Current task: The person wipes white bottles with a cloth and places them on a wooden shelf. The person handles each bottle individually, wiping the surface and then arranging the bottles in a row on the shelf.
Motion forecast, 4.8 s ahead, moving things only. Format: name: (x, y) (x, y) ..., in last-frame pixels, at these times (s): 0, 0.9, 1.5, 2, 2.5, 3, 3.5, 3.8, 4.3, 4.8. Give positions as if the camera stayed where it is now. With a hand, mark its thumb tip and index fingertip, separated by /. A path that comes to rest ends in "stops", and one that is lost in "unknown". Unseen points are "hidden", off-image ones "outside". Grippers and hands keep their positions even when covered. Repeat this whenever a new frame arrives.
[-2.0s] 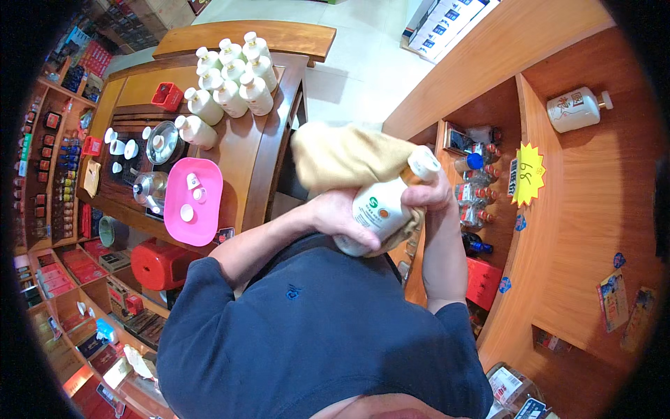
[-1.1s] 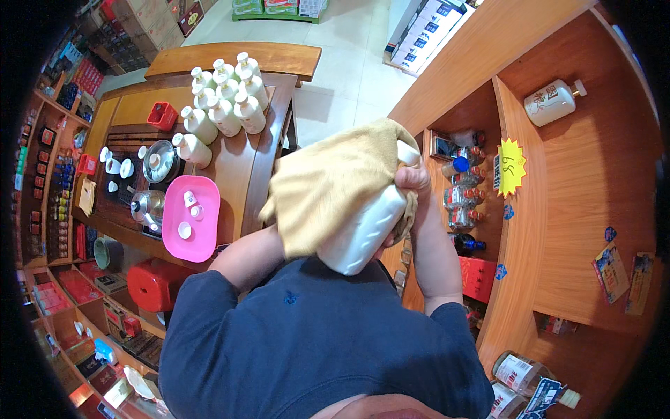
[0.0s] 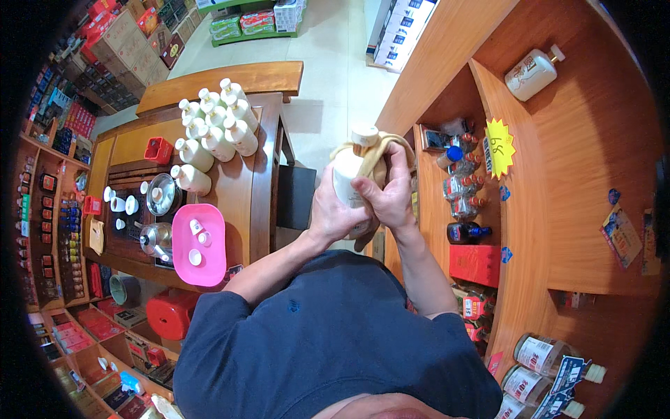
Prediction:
yellow cloth: (379, 155) (377, 140) (375, 111) (351, 169) (368, 124) (405, 121) (389, 112) (382, 160) (429, 126) (412, 127)
white bottle with gold neck: (352, 180) (383, 194) (376, 189) (350, 131) (360, 175) (384, 185) (376, 183) (368, 158) (393, 182) (376, 168)
left hand: (374, 203)/(347, 161) (355, 221)/(391, 197) (353, 173)/(395, 179) (333, 134)/(359, 130) (331, 139)/(361, 138) (361, 149)/(409, 164) (365, 148)/(381, 155) (357, 142)/(378, 143) (377, 154)/(387, 159) (367, 127)/(391, 128)
right hand: (349, 184)/(370, 146) (414, 142)/(384, 125) (396, 114)/(387, 100) (358, 219)/(349, 182) (360, 144)/(373, 126) (409, 120)/(382, 116) (382, 120)/(382, 118) (375, 188)/(401, 152) (410, 119)/(402, 114) (400, 152)/(405, 136)

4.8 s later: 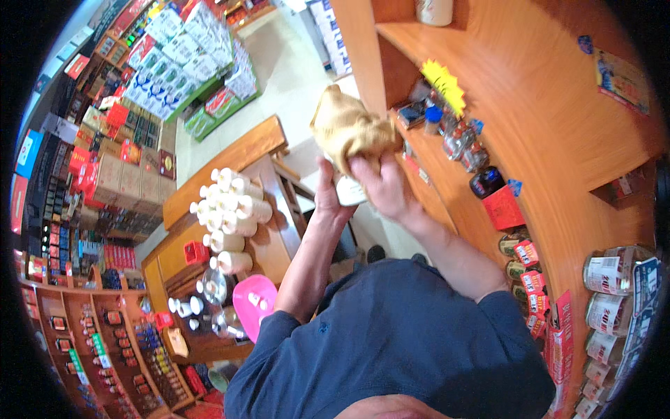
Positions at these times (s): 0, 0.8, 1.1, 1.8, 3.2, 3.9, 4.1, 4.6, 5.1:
yellow cloth: (351, 128) (492, 103) (470, 191) (439, 228) (333, 210) (335, 179) (301, 167) (274, 211) (294, 162)
white bottle with gold neck: (348, 180) (458, 8) (470, 8) (469, 10) (457, 11) stops
white bottle with gold neck: (253, 208) (253, 208) (253, 208) (253, 208) (253, 208) (262, 204) (262, 208) (281, 211) (289, 197)
left hand: (319, 152)/(347, 136) (473, 28)/(468, 8) (487, 28)/outside (477, 28)/outside (298, 200)/(287, 197) (278, 197)/(259, 213) (281, 200)/(266, 213) (320, 221)/(289, 201) (344, 211)/(300, 181)
right hand: (351, 157)/(353, 139) (473, 90)/(509, 56) (444, 202)/(462, 161) (442, 231)/(448, 214) (348, 200)/(347, 193) (340, 155)/(338, 158) (314, 158)/(311, 156) (283, 209)/(269, 192) (297, 169)/(285, 153)

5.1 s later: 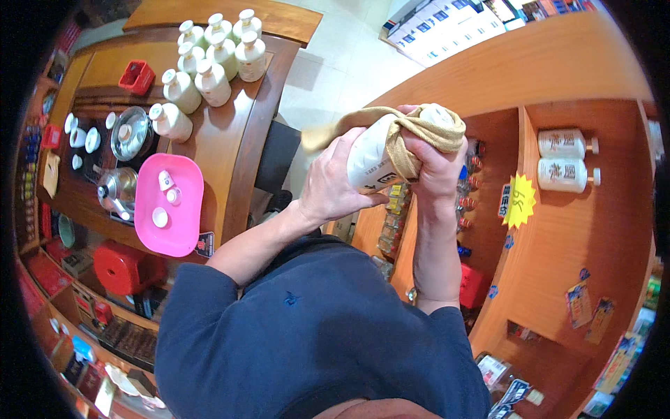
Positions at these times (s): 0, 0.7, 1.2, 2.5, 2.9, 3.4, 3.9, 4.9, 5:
yellow cloth: (410, 131) (475, 151) (404, 233) (387, 199) (401, 180) (417, 245) (411, 243) (444, 203) (430, 198)
white bottle with gold neck: (379, 157) (446, 210) (445, 162) (374, 225) (383, 234) (387, 245) (408, 260) (403, 248) (402, 251)
left hand: (384, 201)/(366, 131) (419, 232)/(432, 183) (405, 150)/(423, 160) (351, 171)/(379, 179) (361, 182)/(386, 186) (351, 218)/(382, 214) (385, 279)/(397, 216) (375, 247)/(398, 206) (372, 250)/(394, 211)
right hand: (406, 138)/(410, 111) (470, 153)/(459, 125) (383, 238)/(423, 204) (371, 222)/(389, 182) (392, 200)/(393, 173) (391, 251)/(411, 219) (389, 252)/(403, 222) (433, 211)/(438, 190) (431, 194)/(427, 182)

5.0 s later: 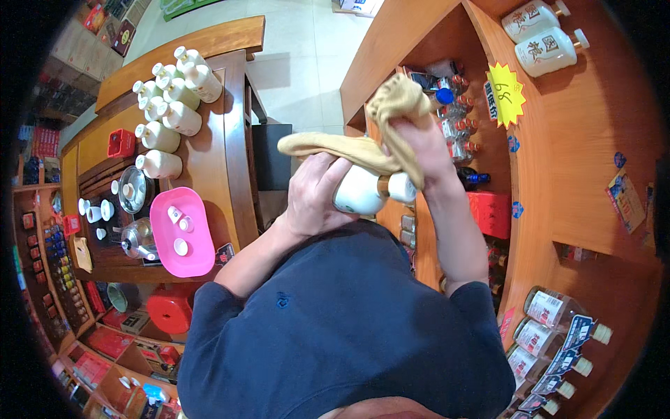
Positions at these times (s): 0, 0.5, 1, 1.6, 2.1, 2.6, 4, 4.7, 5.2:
yellow cloth: (389, 126) (356, 164) (362, 112) (348, 119) (367, 116) (370, 143) (393, 183) (514, 216) (503, 214)
white bottle with gold neck: (363, 190) (340, 188) (359, 193) (344, 170) (353, 168) (355, 173) (379, 88) (581, 104) (563, 103)
left hand: (358, 204)/(351, 153) (358, 210)/(348, 155) (356, 186)/(367, 164) (320, 118)/(346, 122) (332, 126)/(363, 134) (346, 145)/(359, 146) (342, 55)/(386, 66) (579, 127)/(576, 77) (559, 118)/(562, 83)
right hand: (387, 121)/(380, 111) (346, 178)/(352, 138) (372, 105)/(356, 99) (339, 146)/(357, 92) (355, 119)/(354, 99) (353, 160)/(363, 143) (391, 192)/(399, 160) (512, 220)/(536, 215) (502, 215)/(531, 212)

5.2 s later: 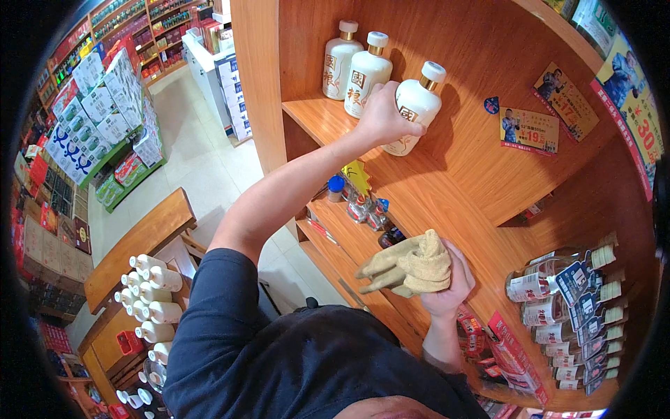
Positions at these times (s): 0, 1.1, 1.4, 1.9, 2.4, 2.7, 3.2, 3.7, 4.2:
yellow cloth: (414, 264) (405, 264) (373, 267) (315, 288) (272, 289) (260, 294) (248, 267) (279, 279) (239, 271)
white bottle with gold neck: (412, 111) (405, 101) (406, 97) (396, 104) stops
white bottle with gold neck: (162, 354) (162, 354) (162, 354) (162, 354) (166, 355) (166, 353) (190, 339) (218, 339) (232, 328)
left hand: (418, 129)/(401, 93) (408, 116)/(381, 90) (409, 120)/(384, 95) (257, 211)/(245, 207) (180, 332)/(182, 361) (175, 335)/(174, 359) (213, 320)/(198, 322) (245, 325)/(236, 298) (269, 307)/(246, 282)
right hand: (413, 265)/(439, 240) (405, 264)/(427, 238) (380, 270)/(387, 242) (312, 275)/(310, 274) (261, 269)/(266, 282) (262, 275)/(265, 281) (258, 245)/(249, 245) (273, 285)/(273, 279) (257, 270)/(244, 250)

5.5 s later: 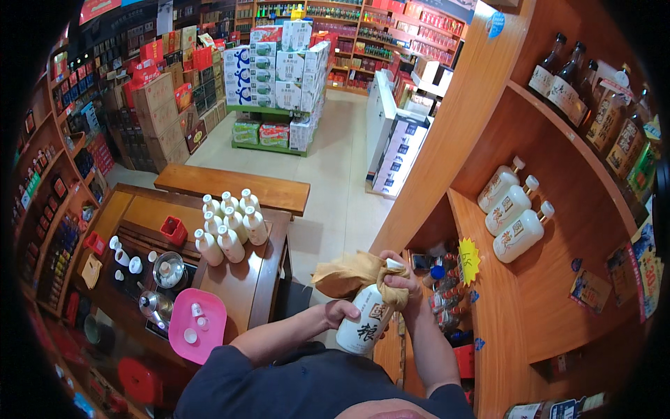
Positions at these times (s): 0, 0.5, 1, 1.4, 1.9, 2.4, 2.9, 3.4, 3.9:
yellow cloth: (356, 274) (375, 267) (380, 264) (376, 268) (387, 266) (374, 273) (377, 301) (379, 282) (381, 268)
white bottle with gold neck: (366, 316) (378, 293) (372, 271) (383, 298) (375, 295) (379, 301) (375, 286) (391, 311) (376, 324)
left hand: (357, 314)/(389, 313) (375, 325)/(392, 295) (381, 309)/(371, 265) (379, 338)/(382, 295) (356, 303)/(375, 297) (343, 275)/(369, 278) (343, 278)/(373, 286) (357, 307)/(365, 301) (352, 285)/(375, 294)
right hand: (386, 278)/(382, 259) (395, 264)/(389, 237) (379, 267)/(400, 244) (393, 270)/(387, 249) (380, 267)/(378, 251) (364, 270)/(396, 239) (373, 292)/(396, 261) (393, 256)/(394, 251) (365, 298)/(371, 277)

